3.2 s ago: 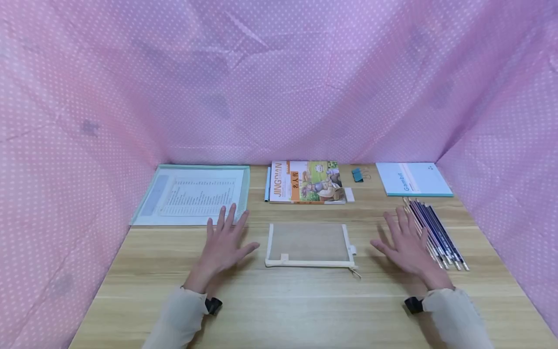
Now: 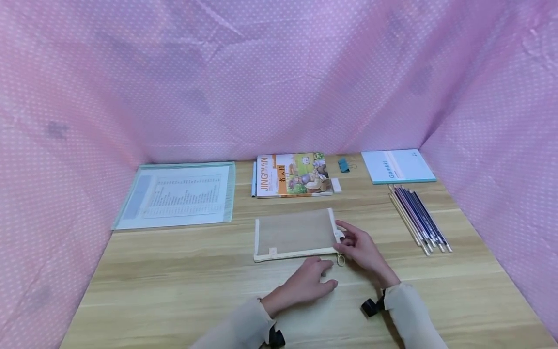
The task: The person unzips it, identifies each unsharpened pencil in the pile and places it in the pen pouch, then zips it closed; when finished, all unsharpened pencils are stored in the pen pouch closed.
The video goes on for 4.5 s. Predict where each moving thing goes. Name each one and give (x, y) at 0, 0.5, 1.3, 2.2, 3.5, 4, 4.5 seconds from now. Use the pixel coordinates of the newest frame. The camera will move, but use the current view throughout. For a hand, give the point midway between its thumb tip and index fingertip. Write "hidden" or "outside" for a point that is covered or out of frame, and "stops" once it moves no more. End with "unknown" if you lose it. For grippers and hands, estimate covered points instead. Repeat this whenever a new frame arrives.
left hand: (333, 280) (340, 272) (340, 269) (334, 264) (298, 259) (276, 258) (249, 257)

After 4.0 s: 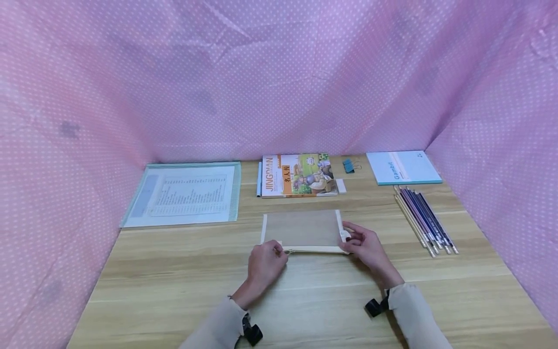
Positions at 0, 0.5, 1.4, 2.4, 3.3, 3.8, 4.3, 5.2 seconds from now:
beige mesh zipper pen pouch: (303, 232) (303, 232) (302, 233) (303, 232) (302, 231) (296, 238) (283, 246) (278, 244)
left hand: (281, 257) (254, 256) (248, 263) (294, 247) (303, 249) (299, 253) (290, 245) (286, 241)
right hand: (341, 234) (342, 235) (341, 235) (341, 235) (341, 235) (343, 231) (346, 229) (412, 206)

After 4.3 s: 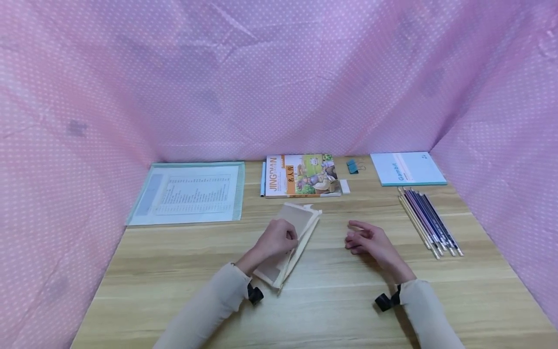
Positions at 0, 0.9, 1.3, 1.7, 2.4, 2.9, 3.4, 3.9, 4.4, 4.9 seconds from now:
dark blue unsharpened pencil: hidden hidden hidden (443, 225) (447, 223) (454, 224) (461, 225) (413, 221) (340, 237) (309, 242)
right hand: (350, 229) (416, 207) (449, 206) (448, 219) (454, 220) (456, 223) (463, 223) (413, 217) (338, 233) (305, 236)

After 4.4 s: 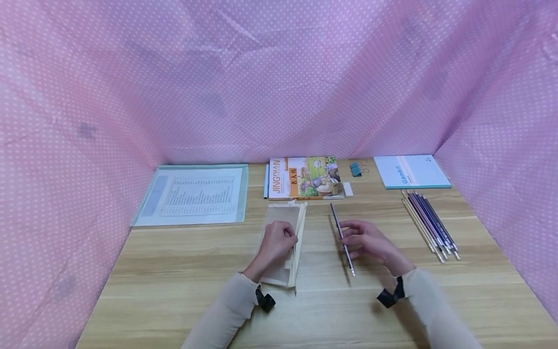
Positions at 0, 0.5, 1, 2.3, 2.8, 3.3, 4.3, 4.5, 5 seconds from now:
dark blue unsharpened pencil: (343, 239) (312, 243) (299, 243) (263, 239) stops
dark sharpened pencil: hidden hidden hidden hidden hidden (442, 225) (455, 222) (460, 221) (461, 220)
right hand: (341, 236) (308, 238) (299, 237) (316, 235) (416, 212) (448, 218) (462, 224) (468, 224) (464, 216)

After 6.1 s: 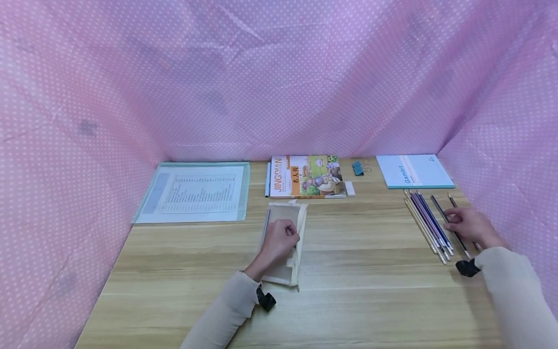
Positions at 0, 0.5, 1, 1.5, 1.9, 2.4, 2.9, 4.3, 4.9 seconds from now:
dark blue unsharpened pencil: (451, 226) (452, 223) (409, 233) (362, 243) (323, 252) (306, 246) (302, 243) hidden hidden

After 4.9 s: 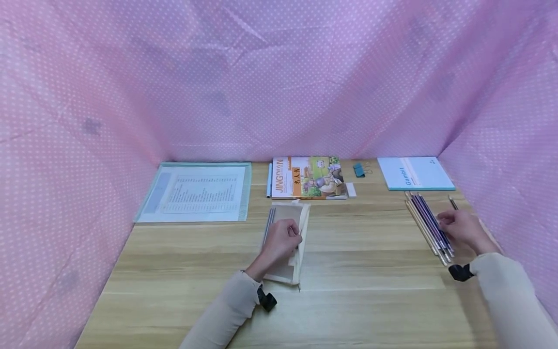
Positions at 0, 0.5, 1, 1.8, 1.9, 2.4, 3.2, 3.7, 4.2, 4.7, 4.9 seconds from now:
dark sharpened pencil: (437, 224) (450, 222) (456, 223) stops
purple unsharpened pencil: hidden (433, 225) (433, 225) (441, 223) (442, 223) (443, 223) (350, 237) (311, 247) (300, 243) hidden hidden
right hand: (442, 223) (457, 225) unknown

